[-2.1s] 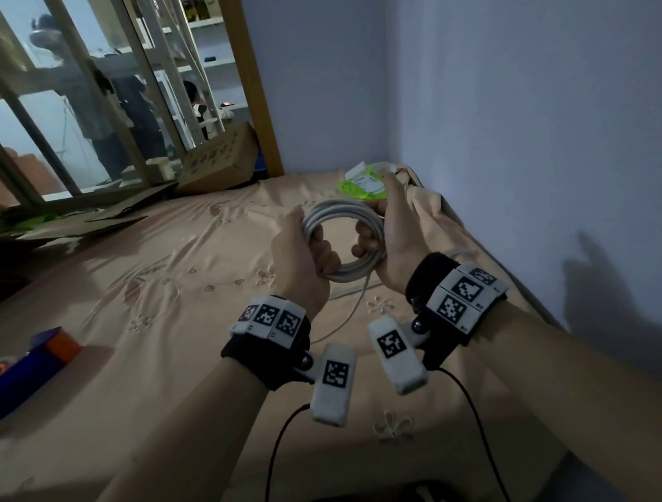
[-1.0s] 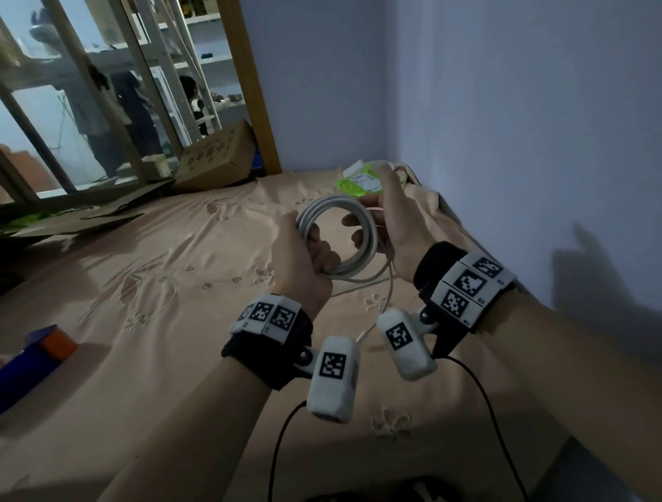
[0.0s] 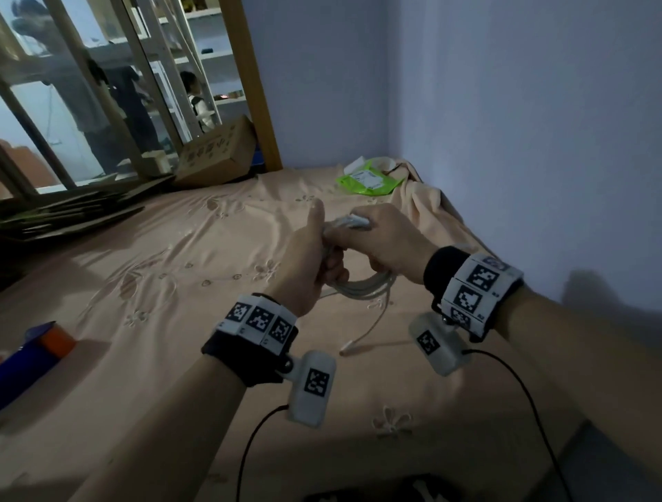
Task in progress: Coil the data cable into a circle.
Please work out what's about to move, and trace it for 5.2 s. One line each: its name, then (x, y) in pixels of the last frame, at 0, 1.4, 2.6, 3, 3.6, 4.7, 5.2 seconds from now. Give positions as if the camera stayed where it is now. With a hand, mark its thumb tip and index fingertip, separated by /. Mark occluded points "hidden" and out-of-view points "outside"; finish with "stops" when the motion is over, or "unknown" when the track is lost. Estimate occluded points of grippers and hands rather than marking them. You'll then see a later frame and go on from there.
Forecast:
white data cable: (359, 261) (349, 229) (346, 254) (339, 241) (336, 240) (321, 260) (310, 260)
left hand: (317, 200)/(341, 245) (304, 196)/(324, 224) (301, 203)/(321, 235) (291, 209)/(320, 240) (286, 210)/(307, 242) (284, 227)/(303, 259) (267, 232)/(295, 257)
right hand: (325, 228)/(346, 239) (352, 171)/(355, 209) (315, 195)/(338, 226) (331, 186)/(346, 219) (337, 189)/(330, 227) (330, 215)/(325, 248) (320, 219)/(317, 246)

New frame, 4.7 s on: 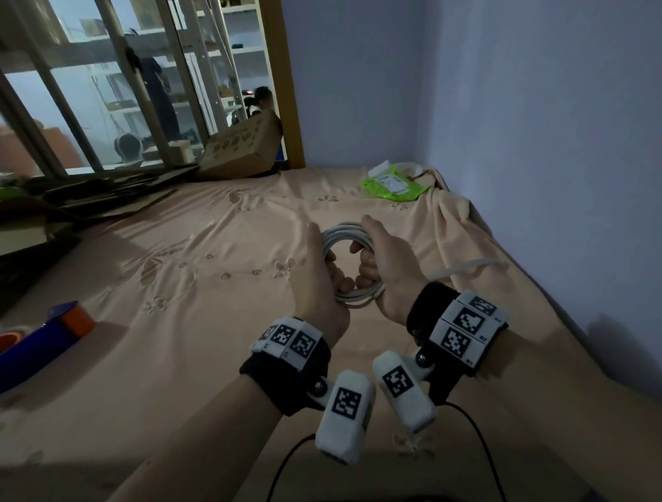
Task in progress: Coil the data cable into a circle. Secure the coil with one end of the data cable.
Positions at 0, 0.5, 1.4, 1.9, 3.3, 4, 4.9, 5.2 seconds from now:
white data cable: (351, 264) (337, 262) (358, 237) (363, 242) (355, 254) (350, 256) (325, 247) (320, 247)
grey cable tie strap: (445, 273) (445, 273) (445, 273) (445, 273) (445, 273) (445, 273) (431, 281) (394, 284)
left hand: (315, 226)/(332, 261) (297, 230)/(323, 258) (378, 274)/(358, 258) (375, 264)/(355, 273) (348, 226)/(362, 245) (340, 227)/(353, 245) (308, 221)/(312, 243) (305, 222)/(311, 242)
right hand: (363, 218)/(356, 252) (351, 221)/(346, 249) (374, 191)/(369, 214) (369, 201)/(353, 213) (352, 225)/(354, 223) (357, 234)/(359, 237) (326, 311)/(332, 308) (335, 294)/(338, 298)

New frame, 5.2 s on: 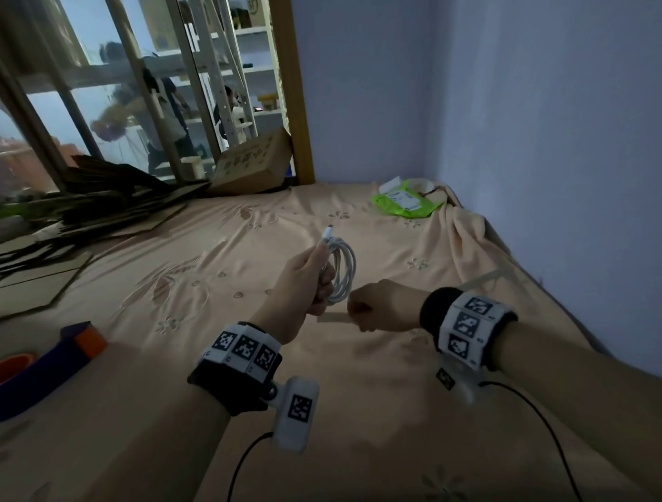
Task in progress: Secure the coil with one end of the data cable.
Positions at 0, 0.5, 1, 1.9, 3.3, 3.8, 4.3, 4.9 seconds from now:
white data cable: (339, 269) (346, 266) (363, 267) (373, 267) (385, 233) (386, 247) (383, 244) (359, 232)
grey cable tie strap: (414, 306) (428, 305) (419, 310) (408, 320) (408, 313) (412, 312) (414, 313) (425, 320)
left hand: (324, 244)/(330, 264) (332, 240)/(338, 267) (352, 240)/(363, 264) (375, 241)/(386, 256) (375, 238)/(381, 216) (377, 231)/(396, 222) (377, 228)/(387, 213) (381, 246)/(382, 265)
right hand: (353, 316)/(356, 321) (371, 267)/(371, 278) (369, 254)/(371, 270) (368, 235)/(382, 256) (385, 220)/(392, 241) (392, 222)/(394, 238) (388, 229)/(394, 244) (390, 234)/(385, 254)

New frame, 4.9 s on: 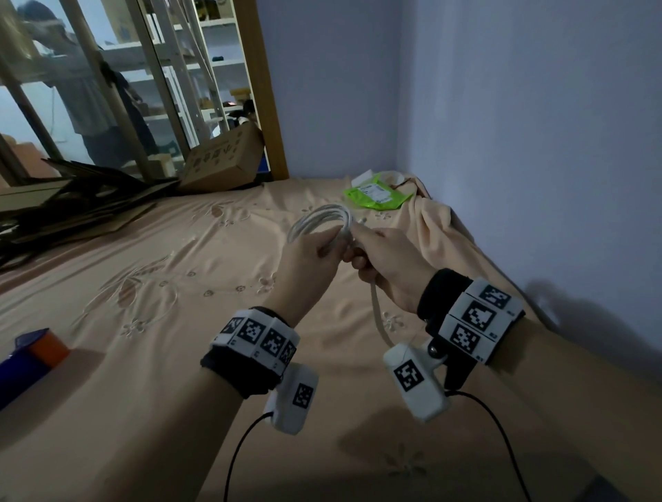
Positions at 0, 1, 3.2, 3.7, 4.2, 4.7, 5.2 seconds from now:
white data cable: (321, 225) (347, 200) (366, 254) (359, 261) (364, 279) (369, 297) (371, 285)
grey cable tie strap: (375, 305) (377, 299) (344, 252) (373, 299) (369, 306) (360, 298) (336, 224)
left hand: (343, 237)/(344, 256) (297, 221)/(299, 201) (336, 249)/(349, 222) (339, 233)/(346, 218) (346, 229)/(357, 235) (341, 227)/(355, 238) (350, 245)/(346, 270)
right hand: (351, 226)/(347, 245) (366, 221)/(364, 230) (360, 248)/(353, 237) (361, 219)/(353, 232) (363, 254)/(356, 251) (348, 263)/(352, 229) (355, 240)/(347, 249)

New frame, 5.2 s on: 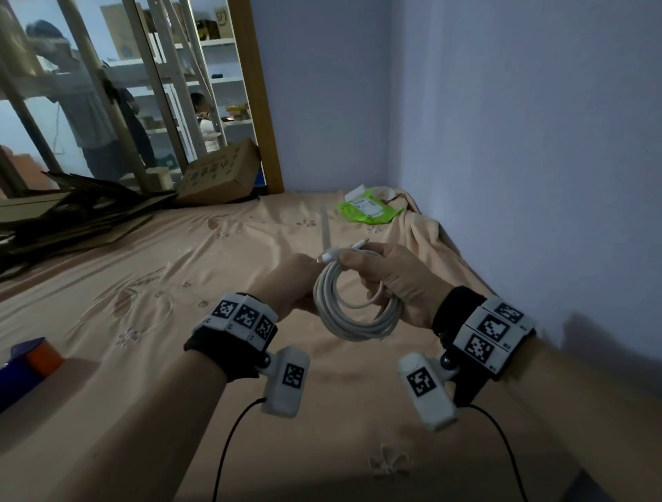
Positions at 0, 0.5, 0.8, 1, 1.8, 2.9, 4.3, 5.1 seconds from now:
white data cable: (358, 295) (361, 288) (359, 290) (352, 278) (351, 281) (346, 292) (351, 286) (352, 301)
grey cable tie strap: (326, 238) (336, 248) (343, 255) (349, 275) (346, 266) (333, 263) (358, 261) (325, 260)
left hand: (339, 257)/(335, 281) (356, 242)/(361, 234) (356, 255)/(355, 232) (350, 249)/(338, 241) (354, 283)/(351, 244) (328, 250)/(316, 235) (346, 258)/(341, 227) (328, 244)/(331, 245)
right hand: (343, 253)/(336, 261) (354, 246)/(363, 254) (354, 239)/(355, 253) (353, 239)/(349, 244) (355, 252)/(344, 254) (350, 258)/(340, 263) (355, 252)/(343, 261) (350, 265)/(343, 272)

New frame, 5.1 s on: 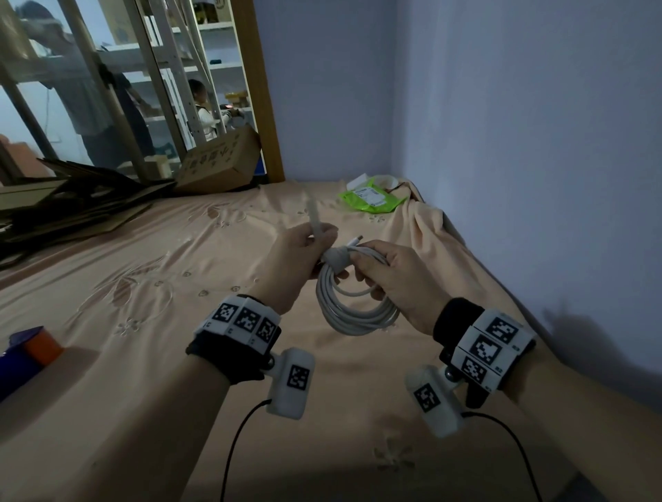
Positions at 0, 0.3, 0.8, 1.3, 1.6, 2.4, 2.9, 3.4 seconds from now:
white data cable: (357, 291) (359, 296) (363, 280) (367, 281) (365, 281) (358, 281) (372, 302) (373, 330)
grey cable tie strap: (329, 248) (338, 269) (349, 254) (355, 251) (348, 245) (352, 248) (350, 278) (351, 312)
left hand: (332, 232)/(335, 233) (340, 238)/(320, 235) (344, 233)/(360, 260) (364, 241)/(370, 251) (356, 242)/(363, 259) (345, 236)/(357, 253) (347, 278)/(346, 287) (350, 317)/(336, 325)
right hand: (355, 253)/(348, 260) (355, 258)/(349, 265) (362, 245)/(353, 248) (366, 247)/(356, 242) (363, 244)/(353, 248) (360, 239)/(355, 252) (365, 274)/(366, 270) (361, 304)/(362, 300)

